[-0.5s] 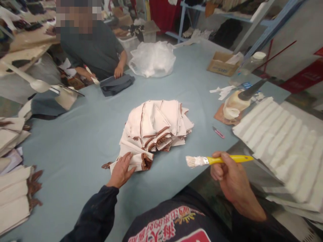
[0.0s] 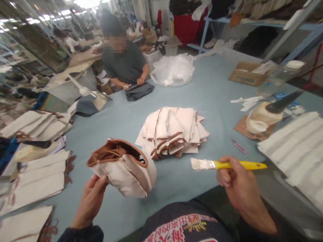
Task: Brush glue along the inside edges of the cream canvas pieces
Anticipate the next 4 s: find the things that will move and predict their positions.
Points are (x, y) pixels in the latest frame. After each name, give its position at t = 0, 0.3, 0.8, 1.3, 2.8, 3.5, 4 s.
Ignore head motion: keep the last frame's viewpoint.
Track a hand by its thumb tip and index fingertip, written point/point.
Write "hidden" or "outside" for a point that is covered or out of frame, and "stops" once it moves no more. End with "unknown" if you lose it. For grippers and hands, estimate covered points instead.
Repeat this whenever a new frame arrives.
yellow-handled glue brush: (227, 165) (204, 168) (180, 178) (175, 188) (172, 210) (137, 190) (136, 161)
cream canvas pouch with brown trim: (137, 174) (131, 182) (134, 181) (139, 181) (148, 197) (141, 191) (135, 191)
right hand: (230, 155)/(221, 160) (204, 158)/(200, 163) (178, 169)/(178, 172) (174, 181)/(173, 182) (150, 232)/(155, 220) (125, 190)/(131, 192) (122, 162)/(133, 162)

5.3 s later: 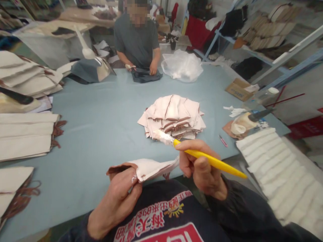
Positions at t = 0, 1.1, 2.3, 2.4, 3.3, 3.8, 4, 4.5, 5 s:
yellow-handled glue brush: (194, 153) (166, 163) (168, 147) (170, 153) (186, 133) (186, 149) (181, 137) (179, 145) (174, 147)
cream canvas pouch with brown trim: (146, 170) (140, 148) (146, 144) (146, 146) (166, 157) (161, 163) (160, 161) (151, 165) (149, 162)
left hand: (138, 177)/(143, 188) (133, 166)/(136, 175) (141, 158)/(144, 165) (141, 159)/(144, 167) (157, 153)/(159, 152) (152, 154)/(154, 156) (148, 156)/(148, 159) (137, 156)/(141, 153) (138, 156)/(145, 147)
right hand: (196, 157)/(175, 149) (167, 157)/(155, 169) (165, 140)/(159, 151) (161, 149)/(156, 159) (181, 130)/(174, 137) (177, 145)/(168, 149) (179, 136)/(168, 140) (170, 142)/(160, 144) (165, 149)/(159, 147)

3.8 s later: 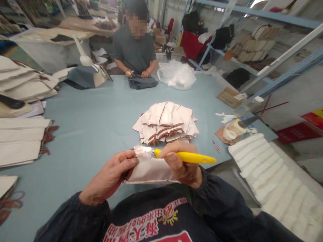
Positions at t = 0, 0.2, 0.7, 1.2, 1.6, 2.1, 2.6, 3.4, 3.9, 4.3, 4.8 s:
yellow-handled glue brush: (173, 156) (168, 144) (166, 152) (161, 154) (169, 154) (175, 152) (176, 152) (170, 138) (175, 176) (182, 162) (189, 148)
cream canvas pouch with brown trim: (151, 169) (150, 168) (141, 171) (139, 169) (147, 172) (159, 179) (168, 179) (150, 179) (136, 165) (145, 160) (149, 164)
left hand: (142, 161)/(144, 162) (138, 163)/(139, 166) (126, 163)/(131, 160) (127, 163)/(136, 154) (134, 163)/(140, 155) (144, 168)/(147, 166) (161, 170)/(164, 163) (139, 190)/(143, 195) (128, 184)/(132, 191) (134, 177)/(141, 176) (147, 165)/(146, 169)
right hand: (163, 152)/(156, 156) (166, 143)/(156, 147) (157, 149)/(149, 151) (153, 156)/(147, 154) (167, 151)/(159, 157) (176, 151)/(167, 154) (169, 152)/(162, 149) (170, 132)/(160, 137) (174, 173)/(163, 180) unknown

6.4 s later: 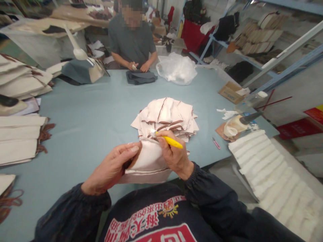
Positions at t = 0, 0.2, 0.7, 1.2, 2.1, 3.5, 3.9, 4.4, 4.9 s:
yellow-handled glue brush: (167, 139) (174, 127) (172, 143) (174, 158) (185, 137) (181, 142) (185, 129) (184, 169) (184, 153)
cream canvas pouch with brown trim: (149, 161) (152, 157) (143, 167) (139, 154) (156, 159) (177, 166) (174, 153) (151, 159) (142, 153)
left hand: (139, 149)/(147, 152) (131, 158)/(136, 159) (133, 174)/(133, 184) (134, 166)/(136, 176) (150, 161)/(150, 169) (172, 157)/(170, 156) (162, 170)/(158, 180) (146, 170)/(146, 182) (140, 166)/(142, 174)
right hand: (162, 139)/(156, 138) (170, 125)/(163, 126) (168, 138)/(160, 142) (165, 159)/(159, 164) (191, 128)/(181, 140) (180, 141)/(173, 141) (184, 126)/(177, 128) (184, 168)/(171, 173) unknown

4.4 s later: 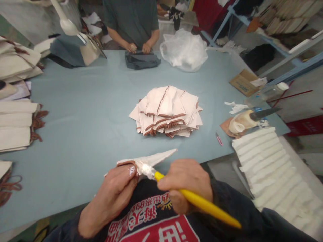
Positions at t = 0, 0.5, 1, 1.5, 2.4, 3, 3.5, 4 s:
yellow-handled glue brush: (179, 190) (181, 166) (183, 147) (201, 154) (248, 207) (221, 200) (215, 170) (202, 157)
cream canvas pouch with brown trim: (144, 161) (134, 152) (146, 158) (159, 166) (177, 184) (175, 160) (155, 154) hidden
left hand: (136, 173)/(135, 188) (130, 167)/(132, 177) (136, 156)/(136, 161) (148, 167)/(145, 173) (165, 183)/(154, 177) (168, 174)/(168, 179) (154, 177)/(159, 189) unknown

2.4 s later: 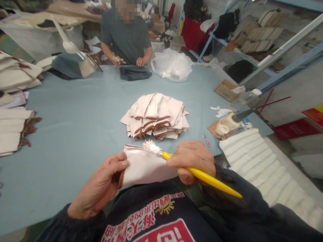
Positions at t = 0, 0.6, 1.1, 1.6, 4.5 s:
yellow-handled glue brush: (186, 167) (173, 170) (177, 152) (169, 143) (94, 152)
cream canvas pouch with brown trim: (147, 167) (152, 152) (136, 149) hidden outside
left hand: (134, 164)/(128, 164) (143, 163)/(143, 168) (133, 169)/(137, 180) unknown
right hand: (178, 175)/(165, 168) (166, 176)/(157, 175) (171, 149)/(164, 153) (169, 141)/(162, 148) (90, 144)/(96, 149)

